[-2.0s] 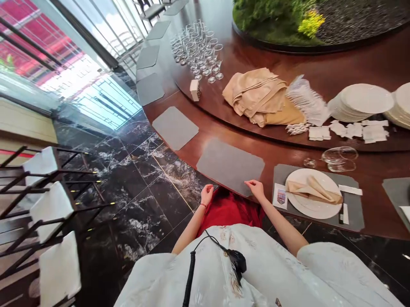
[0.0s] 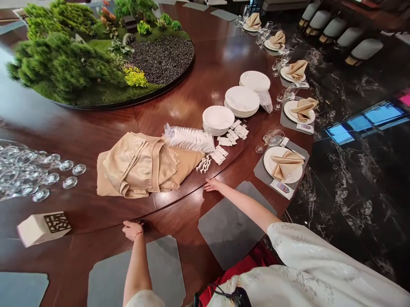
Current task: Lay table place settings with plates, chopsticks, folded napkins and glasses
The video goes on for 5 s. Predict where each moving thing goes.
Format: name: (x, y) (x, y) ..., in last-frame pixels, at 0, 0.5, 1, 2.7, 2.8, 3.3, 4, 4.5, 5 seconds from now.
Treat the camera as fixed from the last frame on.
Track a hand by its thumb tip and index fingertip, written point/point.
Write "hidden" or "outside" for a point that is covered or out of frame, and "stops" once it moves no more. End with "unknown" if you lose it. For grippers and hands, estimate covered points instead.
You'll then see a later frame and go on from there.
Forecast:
round wooden turntable: (128, 115) (208, 187) stops
grey placemat: (236, 224) (236, 224) (236, 224) (236, 224) (236, 224) (236, 224) (240, 214) stops
large white plate: (242, 98) (242, 98) hidden (239, 217) stops
small white plate: (218, 117) (218, 117) (218, 117) (218, 117) (218, 117) (218, 117) (218, 117) (218, 117) (200, 150)
right hand: (204, 178)/(205, 182) (231, 137)/(231, 139) unknown

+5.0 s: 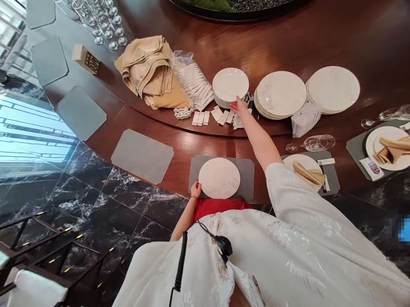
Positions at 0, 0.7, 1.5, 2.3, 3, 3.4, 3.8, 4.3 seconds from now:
small white plate: (231, 84) (227, 170) (220, 175) stops
white chopstick rest: hidden hidden hidden hidden hidden (245, 121) (248, 162) (246, 168)
left hand: (200, 184)/(201, 185) (202, 181)/(202, 182) (207, 177)/(202, 179) (206, 177)/(201, 181) (203, 180)/(200, 186) (201, 180)/(197, 187) (202, 178)/(198, 185) (201, 176)/(198, 183)
right hand: (231, 95)/(233, 99) (238, 169)/(240, 171) (233, 177)/(234, 179) (235, 177)/(241, 177) (243, 133)/(244, 131) (244, 126)/(244, 126) (252, 163)/(251, 162) (251, 166)/(252, 165)

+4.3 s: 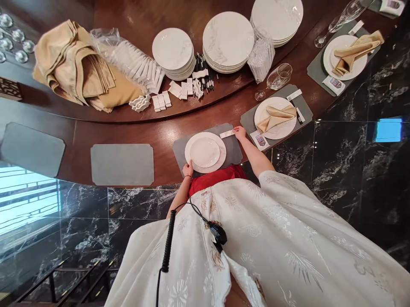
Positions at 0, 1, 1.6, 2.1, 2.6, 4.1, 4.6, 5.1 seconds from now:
left hand: (191, 160)/(190, 167) (191, 160)/(191, 168) (184, 158)/(186, 162) (194, 103)/(195, 106) (205, 140)/(205, 143) (203, 144)/(203, 145) (202, 144)/(203, 147) (199, 149)/(199, 152)
right hand: (233, 131)/(233, 130) (224, 138)/(223, 141) unknown

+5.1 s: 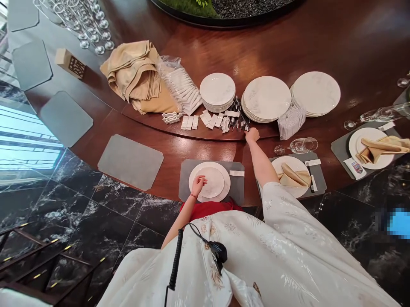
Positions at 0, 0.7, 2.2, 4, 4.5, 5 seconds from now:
pair of black chopsticks: (247, 125) (220, 178) (232, 185) stops
left hand: (206, 176)/(204, 178) (225, 174)/(227, 172) (207, 179)/(208, 179) (212, 177)/(210, 179) stops
right hand: (246, 133)/(248, 132) (217, 186)/(218, 189) (231, 192)/(233, 191) unknown

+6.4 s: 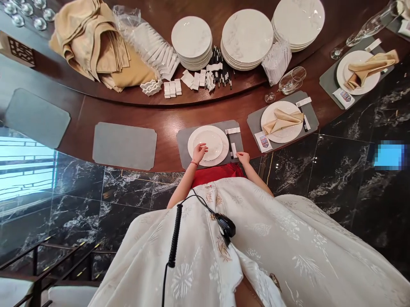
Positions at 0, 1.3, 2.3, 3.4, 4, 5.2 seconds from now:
printed wet wipe packet: hidden (170, 75) (185, 163) (178, 155) (188, 156) (186, 160)
left hand: (206, 147)/(206, 145) (172, 86)/(174, 89) (187, 172)/(190, 166) (187, 162)/(182, 153) (193, 163)/(191, 157) (157, 110)/(148, 102)
right hand: (236, 154)/(236, 154) (242, 147)/(243, 151) (242, 141)/(244, 144) (242, 149)/(243, 150) (241, 148)/(242, 149) (225, 133)/(229, 137)

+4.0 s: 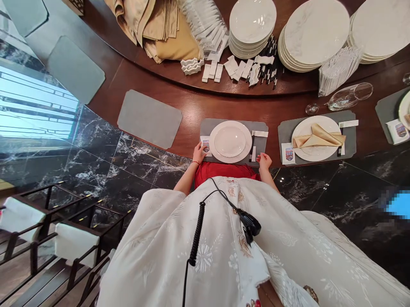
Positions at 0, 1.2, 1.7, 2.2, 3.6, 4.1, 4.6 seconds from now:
beige cloth napkin: (146, 17) (146, 17) (147, 14) (146, 19) (153, 154) (147, 177) (138, 171)
left hand: (206, 154)/(207, 147) (187, 90)/(181, 80) (139, 9)/(138, 8) outside (81, 151)/(72, 148) (27, 232)/(49, 240) (15, 188)/(32, 210)
right hand: (260, 152)/(260, 153) (250, 133)/(252, 138) unknown

